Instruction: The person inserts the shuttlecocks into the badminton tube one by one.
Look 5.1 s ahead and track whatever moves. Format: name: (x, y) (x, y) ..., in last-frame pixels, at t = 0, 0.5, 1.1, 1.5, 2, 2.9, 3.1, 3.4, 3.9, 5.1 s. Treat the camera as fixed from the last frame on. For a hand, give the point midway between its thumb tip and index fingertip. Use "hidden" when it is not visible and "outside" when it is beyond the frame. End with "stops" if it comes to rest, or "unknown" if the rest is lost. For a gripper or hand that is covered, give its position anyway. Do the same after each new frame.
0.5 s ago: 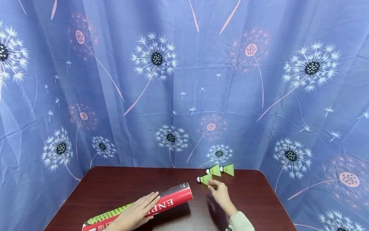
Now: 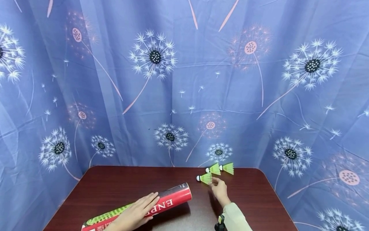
green shuttlecock: (205, 178) (205, 179) (204, 181) (205, 182) (201, 182) (194, 187) (192, 188) (191, 187) (189, 188) hidden
right hand: (212, 180) (211, 183) (212, 182) (213, 183) (210, 185) (201, 191) (198, 192) (197, 190) (193, 191) (197, 191)

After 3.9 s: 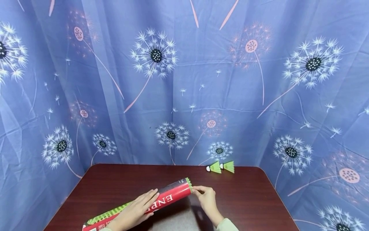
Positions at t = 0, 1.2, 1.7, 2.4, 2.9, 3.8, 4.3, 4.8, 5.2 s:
green shuttlecock: (214, 167) (214, 167) (214, 167) (214, 167) (214, 168) (212, 175) (211, 176) (208, 176) (206, 177)
right hand: (193, 189) (197, 189) (214, 176) (221, 171) (219, 173) (219, 175) (219, 177) (216, 178) (214, 180)

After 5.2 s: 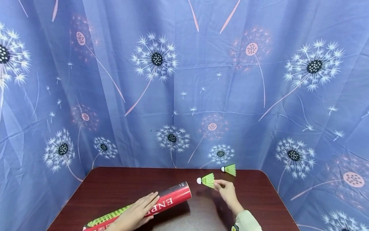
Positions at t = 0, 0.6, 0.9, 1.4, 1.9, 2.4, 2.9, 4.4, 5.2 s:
green shuttlecock: (207, 180) (200, 186) (196, 187) (193, 188) (192, 188) (191, 189) hidden hidden hidden
right hand: (216, 183) (209, 188) (204, 190) (199, 191) (197, 192) (194, 192) (194, 194) (236, 172) (234, 173)

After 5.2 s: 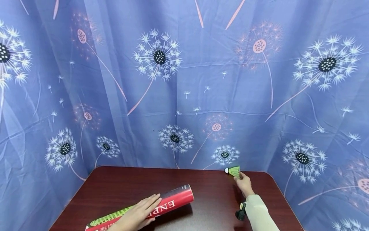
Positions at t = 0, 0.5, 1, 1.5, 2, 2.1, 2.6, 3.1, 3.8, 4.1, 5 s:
green shuttlecock: (234, 171) (231, 174) (228, 176) (229, 174) (229, 177) (229, 177) (227, 179) (222, 178) (210, 181) (205, 184) (194, 189)
right hand: (239, 175) (235, 178) (231, 175) (232, 176) (235, 178) (235, 179) (235, 181) (231, 180) (220, 182) (214, 185) (200, 191)

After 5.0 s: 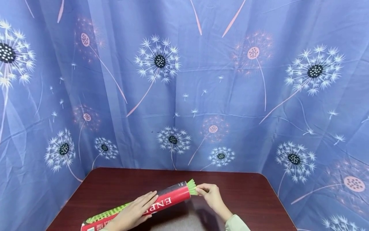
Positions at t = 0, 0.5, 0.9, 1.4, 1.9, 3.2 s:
right hand: (198, 190) (196, 189) (195, 190) (192, 191) (190, 193) unknown

